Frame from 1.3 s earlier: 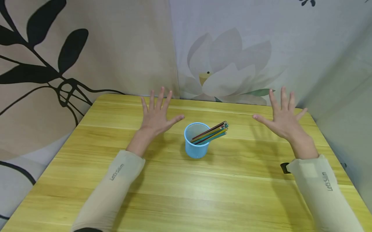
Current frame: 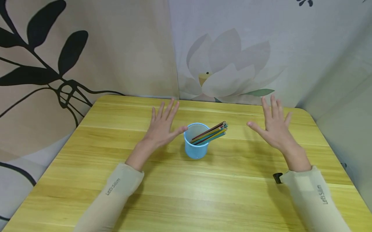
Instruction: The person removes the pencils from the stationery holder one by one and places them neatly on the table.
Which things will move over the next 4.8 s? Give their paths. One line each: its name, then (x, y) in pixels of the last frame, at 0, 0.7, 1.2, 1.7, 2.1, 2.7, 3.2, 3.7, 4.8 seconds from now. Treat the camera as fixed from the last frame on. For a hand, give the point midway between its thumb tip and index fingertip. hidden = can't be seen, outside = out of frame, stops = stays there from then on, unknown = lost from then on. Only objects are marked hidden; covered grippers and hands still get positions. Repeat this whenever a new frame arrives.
light blue pencil cup: (196, 142) (196, 142) (196, 142) (196, 142) (196, 142) (196, 142) (198, 141) (200, 137) (200, 135)
teal blue pencil: (212, 139) (212, 139) (212, 139) (212, 139) (212, 139) (212, 139) (212, 137) (214, 132) (215, 130)

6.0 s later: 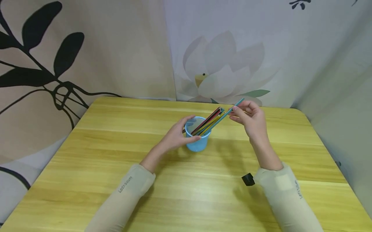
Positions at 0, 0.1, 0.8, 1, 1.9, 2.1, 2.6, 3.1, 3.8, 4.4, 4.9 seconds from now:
teal blue pencil: (223, 117) (223, 116) (230, 109) (232, 109) (236, 115) (236, 116) (235, 119) (235, 122) (235, 126) (235, 129) (234, 131)
right hand: (231, 108) (233, 106) (240, 98) (242, 97) (242, 100) (242, 101) (240, 103) (238, 107) (236, 110) (235, 113) (234, 115)

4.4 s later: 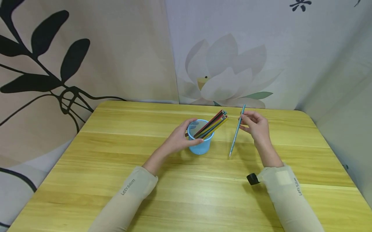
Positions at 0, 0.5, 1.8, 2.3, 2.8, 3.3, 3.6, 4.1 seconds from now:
teal blue pencil: (237, 131) (237, 133) (236, 139) (236, 142) (234, 144) (232, 145) stops
right hand: (238, 115) (237, 117) (233, 123) (231, 126) (230, 129) stops

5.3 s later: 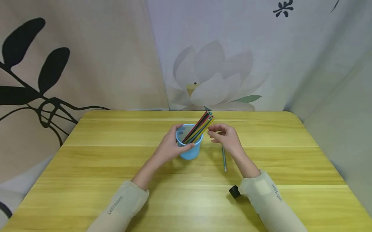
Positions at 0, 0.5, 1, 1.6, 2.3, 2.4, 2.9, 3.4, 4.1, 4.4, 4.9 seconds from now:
yellow pencil: (202, 132) (193, 133) (188, 133) (189, 133) (219, 131) (223, 131) (232, 135) (232, 139) (229, 151) stops
right hand: (206, 130) (201, 131) (201, 130) (207, 124) (230, 108) (232, 107) (233, 113) (231, 123) (226, 137) stops

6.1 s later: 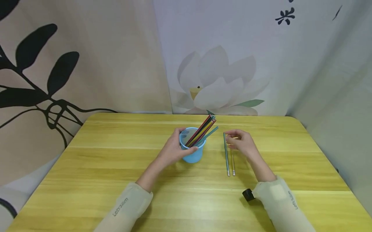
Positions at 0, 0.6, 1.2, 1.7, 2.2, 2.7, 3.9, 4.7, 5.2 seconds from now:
teal blue pencil: (206, 136) (206, 137) (208, 134) (219, 127) (233, 123) (243, 131) (239, 152) (239, 154) (235, 155)
right hand: (222, 135) (207, 138) (210, 130) (225, 121) (239, 113) (243, 118) (234, 139) (233, 140) (223, 133)

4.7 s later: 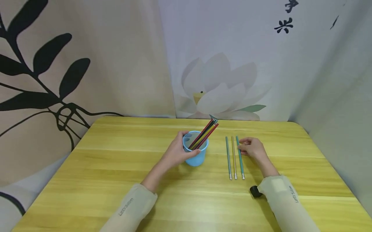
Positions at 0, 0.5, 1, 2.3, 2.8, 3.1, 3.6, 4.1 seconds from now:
red pencil: (206, 137) (206, 136) (207, 138) (236, 117) (246, 131) (247, 139) (244, 150) (243, 156)
right hand: (235, 144) (225, 136) (206, 136) (236, 113) (246, 123) (244, 129) (240, 140) (238, 145)

